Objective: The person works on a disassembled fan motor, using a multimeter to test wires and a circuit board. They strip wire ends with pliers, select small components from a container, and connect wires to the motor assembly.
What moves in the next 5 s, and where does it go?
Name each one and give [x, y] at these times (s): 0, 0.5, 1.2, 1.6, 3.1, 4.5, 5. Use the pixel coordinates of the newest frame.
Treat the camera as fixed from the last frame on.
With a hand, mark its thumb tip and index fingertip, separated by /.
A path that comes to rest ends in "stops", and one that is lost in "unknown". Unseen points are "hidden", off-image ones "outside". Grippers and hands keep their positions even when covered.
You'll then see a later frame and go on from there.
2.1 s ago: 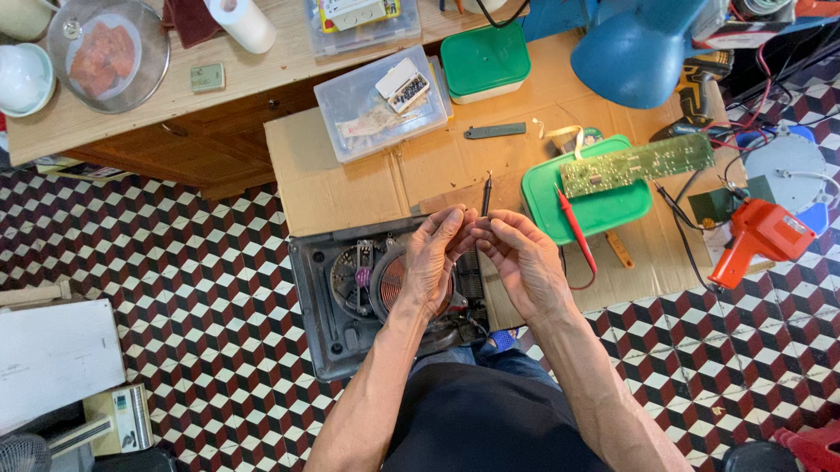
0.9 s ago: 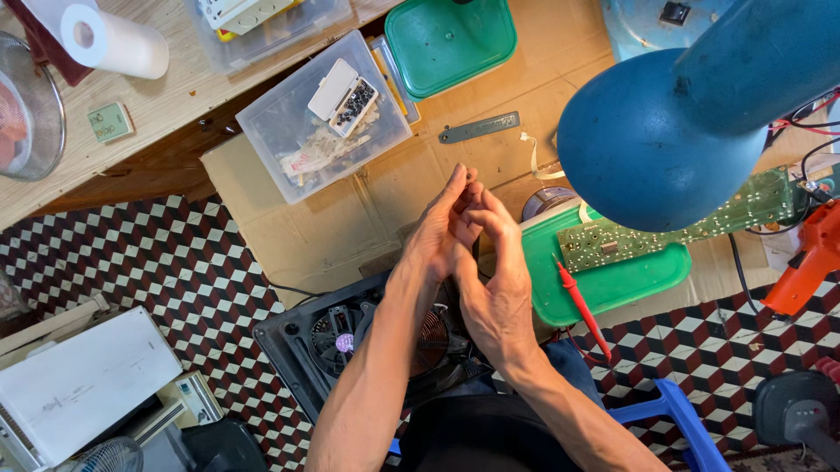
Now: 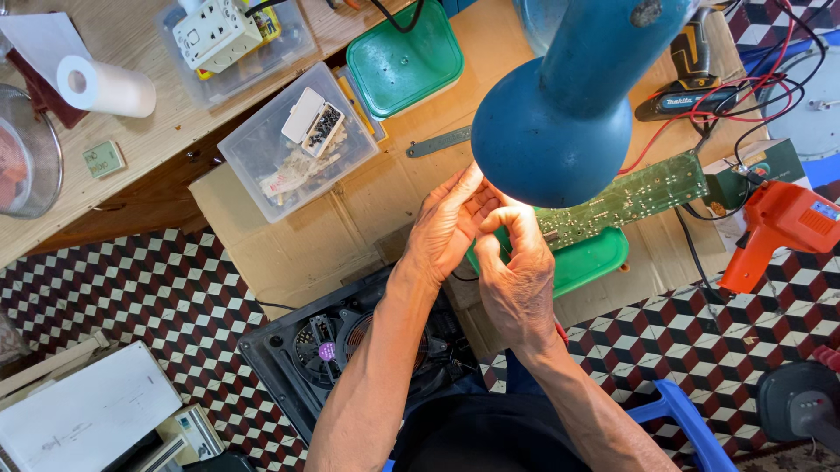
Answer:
black appliance base with copper coil and fan: [354, 357] [354, 357] [354, 357] [354, 357] [179, 308] [289, 323] [289, 323]
left hand: [471, 168]/[491, 165] [461, 185]/[478, 179] [320, 350]/[318, 328] [259, 398]/[280, 395] [103, 347]/[138, 351] [320, 337]/[329, 314] [424, 411]/[435, 382]
right hand: [485, 235]/[486, 228] [471, 243]/[471, 232] [410, 318]/[413, 311] [457, 301]/[452, 305] [273, 252]/[277, 252] [394, 330]/[388, 331] [454, 394]/[440, 403]

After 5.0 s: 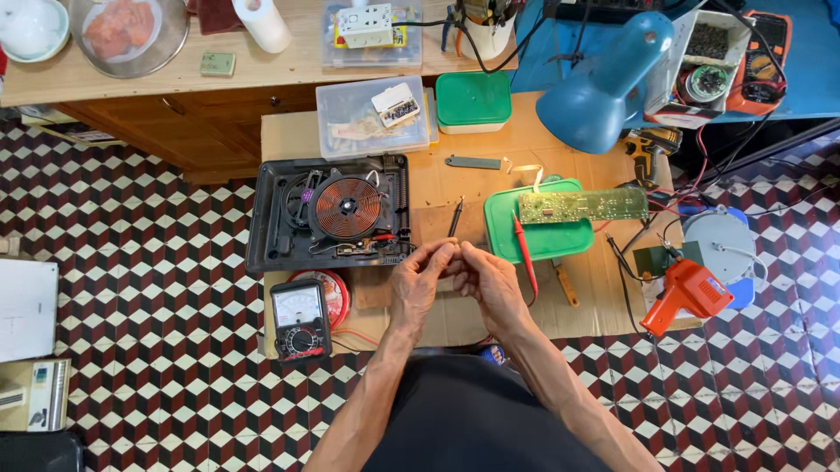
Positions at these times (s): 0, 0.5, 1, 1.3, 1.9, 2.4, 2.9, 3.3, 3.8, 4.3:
red multimeter probe: [524, 253] [527, 223] [460, 245] [467, 224] [454, 257] [385, 314] [412, 312] [455, 283] [453, 297] [459, 298]
black multimeter probe: [455, 219] [455, 219] [455, 219] [457, 211] [441, 268] [370, 312] [388, 312] [423, 284] [418, 297] [426, 297]
left hand: [446, 248]/[454, 243] [413, 312]/[416, 298] [384, 301]/[393, 287] [365, 285]/[373, 277] [354, 264]/[364, 257] [298, 320]/[300, 311] [315, 305]/[312, 294] [365, 268]/[378, 265] [376, 279]/[389, 274] [391, 285]/[405, 278]
right hand: [469, 246]/[453, 257] [532, 243]/[540, 228] [449, 248]/[459, 245] [449, 227]/[466, 226] [436, 265]/[436, 272] [381, 324]/[390, 308] [402, 320]/[402, 307] [432, 299]/[429, 280] [430, 312]/[430, 305] [440, 316]/[439, 307]

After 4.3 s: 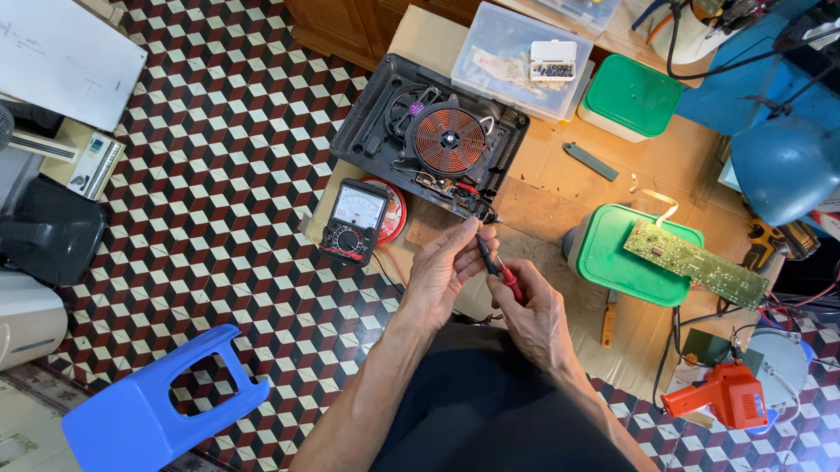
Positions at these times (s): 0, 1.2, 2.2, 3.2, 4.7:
red multimeter probe: [509, 279] [570, 254] [556, 265] [546, 262] [548, 251]
black multimeter probe: [488, 257] [498, 295] [467, 279] hidden hidden
tiny black electronic component: hidden [520, 249] [506, 260] [497, 259] [503, 253]
left hand: [467, 225]/[480, 228] [520, 260]/[512, 235] [500, 268]/[499, 251] [488, 266]/[493, 254] [495, 259]/[496, 250]
right hand: [492, 282]/[493, 274] [534, 248]/[526, 250] [519, 257]/[509, 261] [509, 254]/[501, 265] [512, 248]/[510, 257]

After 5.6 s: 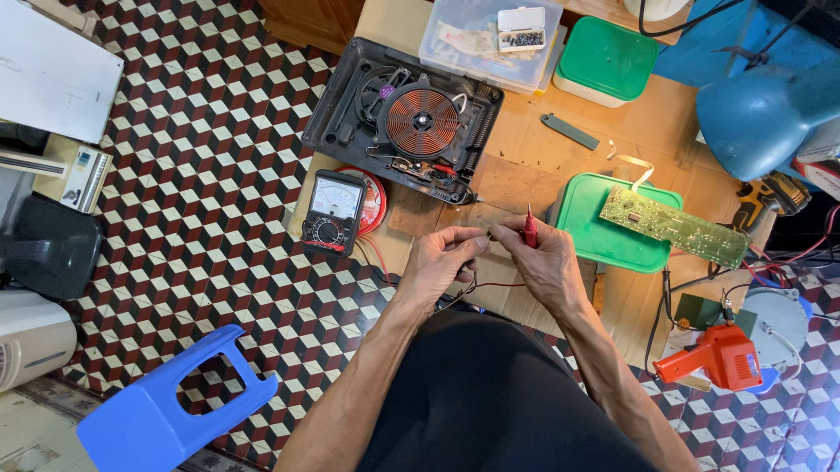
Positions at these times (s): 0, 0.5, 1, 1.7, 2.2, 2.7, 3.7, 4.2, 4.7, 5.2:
red multimeter probe: [530, 231] [537, 241] [552, 256] [563, 264] [563, 267] [571, 268] [559, 272] [555, 270] [536, 259] [541, 252]
black multimeter probe: [466, 270] [468, 272] [472, 277] [463, 288] [468, 289] [467, 286] [469, 282] [475, 279] [465, 274] [464, 277]
tiny black electronic component: [490, 235] [498, 239] [508, 255] [513, 263] [515, 262] [520, 259] [515, 255] [511, 254] [497, 248] [502, 248]
left hand: [483, 241]/[484, 237] [488, 245]/[493, 243] [498, 253]/[501, 259] [496, 263]/[510, 263] [498, 263]/[511, 262] [503, 260]/[517, 262] [499, 259]/[506, 258] [500, 258]/[505, 255] [483, 251]/[490, 247] [485, 252]/[492, 251]
right hand: [498, 230]/[496, 231] [506, 246]/[503, 237] [518, 261]/[515, 252] [522, 270]/[520, 258] [524, 269]/[520, 262] [531, 265]/[527, 260] [524, 262]/[519, 252] [521, 261]/[515, 253] [517, 255]/[504, 249] [519, 251]/[508, 245]

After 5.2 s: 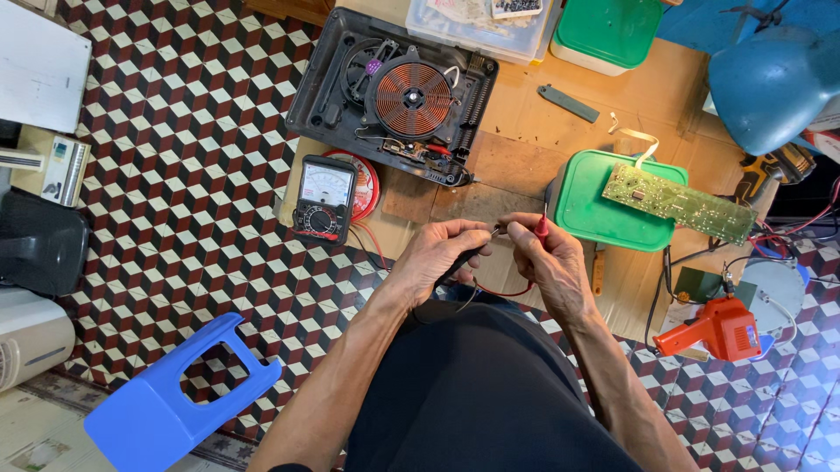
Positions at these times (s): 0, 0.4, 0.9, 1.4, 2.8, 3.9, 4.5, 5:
red multimeter probe: [541, 231] [528, 234] [644, 320] [629, 355] outside [268, 424] [235, 442] [258, 446]
black multimeter probe: [462, 260] [460, 263] [367, 265] [370, 297] [435, 360] [293, 385] [288, 419] [287, 421]
left hand: [483, 233]/[490, 232] [479, 238]/[489, 237] [379, 225]/[385, 233] [363, 255]/[370, 251] [416, 358]/[426, 348] [289, 370]/[284, 360] [298, 410]/[304, 400] [291, 415]/[298, 403]
right hand: [518, 231]/[506, 225] [499, 233]/[496, 235] [624, 295]/[600, 306] [608, 334]/[600, 335] outside [246, 425]/[284, 395] [227, 436]/[270, 421] [242, 445]/[292, 428]

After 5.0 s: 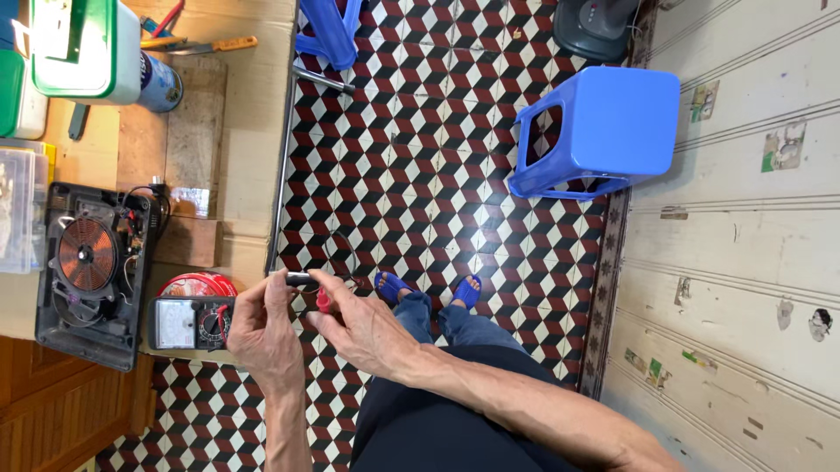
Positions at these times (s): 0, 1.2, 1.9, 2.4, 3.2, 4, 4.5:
red multimeter probe: [324, 300] outside [86, 148] [97, 119] stops
black multimeter probe: [299, 279] outside [99, 155] [128, 154] stops
left hand: [276, 281]/[280, 274] [88, 344]/[99, 325] outside outside outside [11, 198]/[31, 195] outside
right hand: [314, 319]/[313, 269] outside [48, 168]/[59, 152] [78, 146]/[54, 131] outside outside [25, 150]/[42, 143]

